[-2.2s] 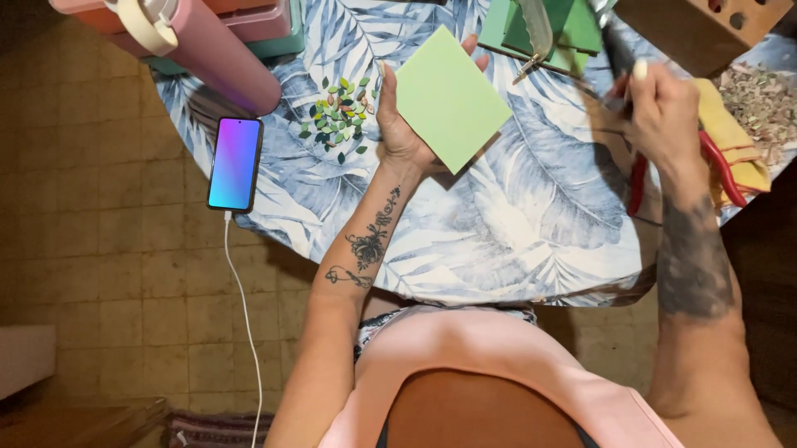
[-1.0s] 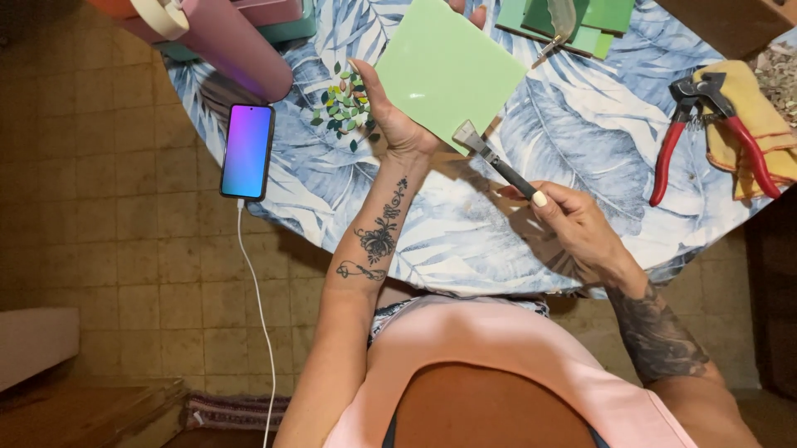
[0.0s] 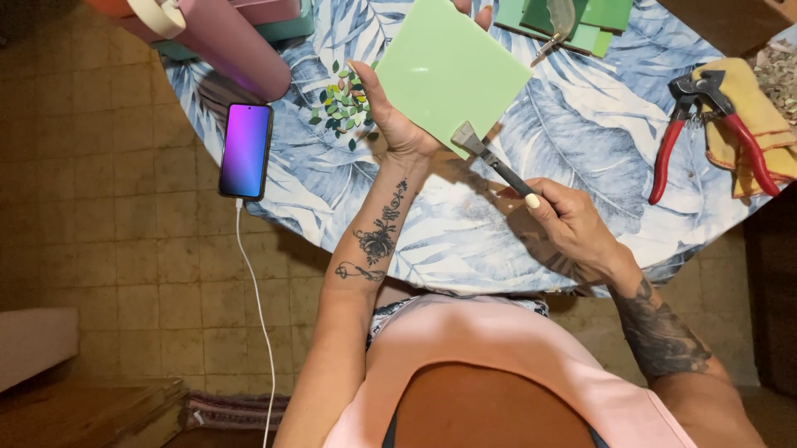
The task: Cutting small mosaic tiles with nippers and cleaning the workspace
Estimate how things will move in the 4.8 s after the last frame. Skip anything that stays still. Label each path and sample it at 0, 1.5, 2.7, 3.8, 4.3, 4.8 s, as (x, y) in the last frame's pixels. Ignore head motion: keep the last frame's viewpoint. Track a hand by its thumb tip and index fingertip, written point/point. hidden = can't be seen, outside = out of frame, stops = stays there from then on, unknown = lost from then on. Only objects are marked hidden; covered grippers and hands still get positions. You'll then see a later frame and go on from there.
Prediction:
light green square tile: (453, 75) (456, 79) (524, 68) (521, 74) (514, 64) (511, 64)
black-handled pliers: (501, 169) (501, 171) (556, 147) (556, 151) (558, 133) (558, 130)
left hand: (352, 68)/(440, 16) (352, 65)/(443, 12) (473, 11)/(460, 48) (470, 22)/(458, 62) (454, 25)/(449, 71) (454, 26)/(452, 70)
right hand: (531, 201)/(514, 194) (529, 200)/(531, 204) (582, 182)/(577, 177) (589, 184)/(579, 180) (570, 169)/(598, 164) (588, 158)/(593, 155)

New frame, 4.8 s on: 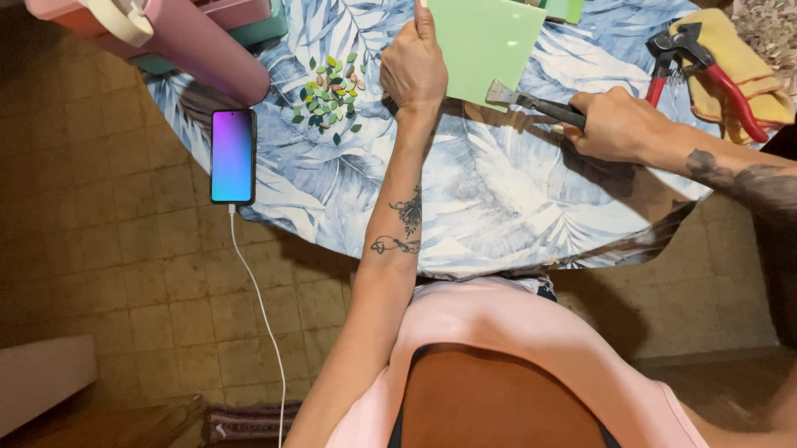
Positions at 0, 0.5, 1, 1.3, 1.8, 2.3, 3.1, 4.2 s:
light green square tile: (486, 44) (484, 46) (480, 39) (479, 3) outside outside outside outside
black-handled pliers: (540, 106) (540, 107) (539, 120) (536, 165) (537, 193) (537, 193) (537, 193) outside
green tile strip with terracotta back: hidden hidden (463, 95) (474, 65) (552, 40) (495, 92) (490, 77) (465, 145)
left hand: (422, 11)/(426, 56) (422, 13)/(428, 55) (418, 9)/(421, 51) outside/(416, 8) outside (523, 9)/(512, 17) outside (425, 38)/(432, 86)
right hand: (573, 130)/(578, 127) (567, 130)/(578, 125) (565, 145)/(556, 115) (560, 188)/(543, 156) (669, 9)/(640, 24) (657, 4)/outside (583, 44)/(597, 34) outside

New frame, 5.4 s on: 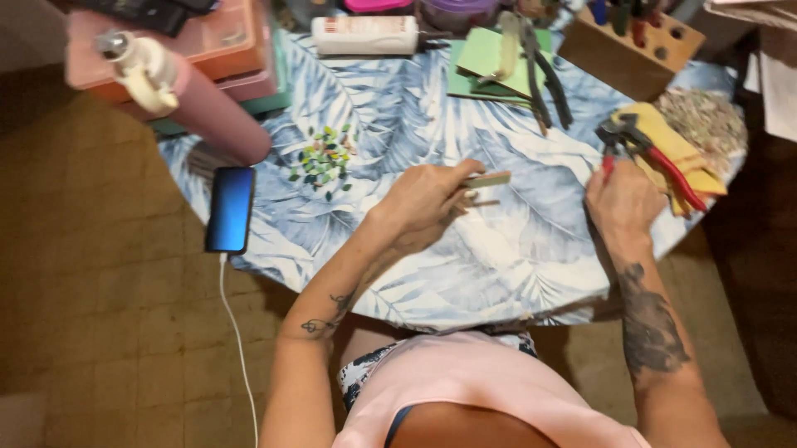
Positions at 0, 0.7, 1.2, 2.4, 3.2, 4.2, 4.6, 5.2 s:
red-handled tile nippers: (628, 144) (557, 156) (494, 100) (465, 147) stops
green tile strip with terracotta back: (483, 180) (441, 152) (419, 131) (421, 160) stops
left hand: (461, 190)/(476, 172) (426, 155)/(433, 150) (409, 138)/(424, 130) (417, 166)/(423, 166) (405, 152)/(401, 166) (410, 158)/(419, 153) stops
right hand: (603, 168)/(618, 180) (560, 186)/(576, 192) (507, 133)/(497, 108) (499, 160)/(491, 135) (501, 150)/(500, 131) (497, 155)/(491, 131) (501, 157)/(490, 129) (497, 153)/(497, 135)

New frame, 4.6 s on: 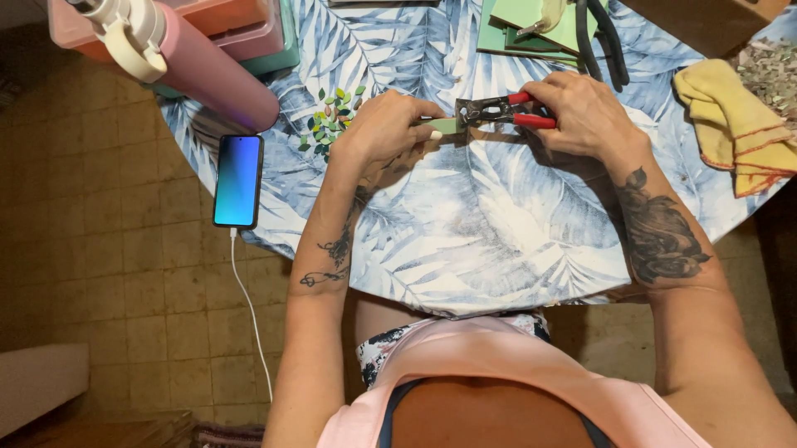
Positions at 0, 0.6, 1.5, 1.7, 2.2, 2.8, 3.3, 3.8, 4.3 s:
red-handled tile nippers: (497, 112) (496, 111) (493, 111) (492, 113) (494, 112) (522, 70) (542, 45) (544, 49) (504, 75)
green tile strip with terracotta back: (441, 126) (442, 123) (441, 124) (440, 125) (442, 124) (425, 101) (410, 81) stops
left hand: (435, 130)/(444, 119) (438, 125)/(445, 116) (438, 126)/(444, 125) (441, 127)/(442, 126) (439, 125)/(445, 127) (411, 91)/(441, 64) (501, 132)/(501, 110) (491, 129)/(489, 124) (477, 142)/(472, 135)
right hand: (537, 125)/(527, 92) (533, 121)/(534, 99) (528, 124)/(524, 92) (529, 126)/(525, 94) (532, 123)/(529, 94) (557, 89)/(570, 67) (575, 73)/(584, 49) (557, 82)/(565, 56) (519, 131)/(530, 101)

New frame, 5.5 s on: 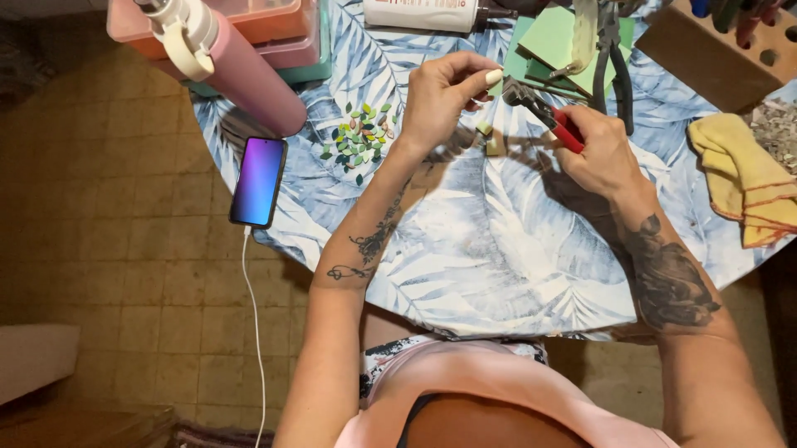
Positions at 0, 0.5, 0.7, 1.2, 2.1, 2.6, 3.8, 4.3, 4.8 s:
red-handled tile nippers: (540, 109) (536, 116) (536, 116) (521, 140) (516, 147) (515, 152) stops
small green tile piece: (496, 87) (501, 94) (502, 94) (487, 126) (479, 134) (477, 144) (482, 147) (480, 144) (480, 151)
left hand: (497, 74)/(499, 73) (504, 79)/(507, 76) (507, 79)/(509, 78) (481, 128)/(481, 135) (472, 130)/(473, 144) (471, 134)/(471, 148) (477, 143)/(481, 152) (472, 142)/(476, 150) (476, 148)/(472, 156)
right hand: (557, 141)/(556, 124) (556, 146)/(553, 117) (558, 148)/(554, 117) (557, 171)/(550, 142) (544, 173)/(539, 138) (540, 180)/(536, 139) (546, 175)/(547, 153) (544, 178)/(540, 142) (543, 181)/(542, 147)

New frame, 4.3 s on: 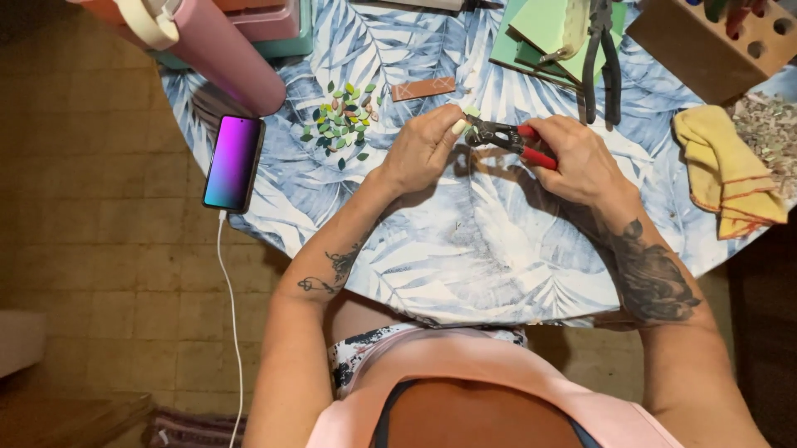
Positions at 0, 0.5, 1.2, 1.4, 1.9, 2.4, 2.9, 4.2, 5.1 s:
small green tile piece: (467, 128) (466, 135) (466, 136) (463, 134) (468, 128) (456, 123) (457, 149) (455, 135) (458, 138)
right hand: (530, 165)/(527, 127) (530, 168)/(529, 133) (530, 166)/(526, 137) (531, 163)/(528, 141) (535, 163)/(527, 127) (530, 170)/(525, 132) (531, 177)/(520, 138) stops

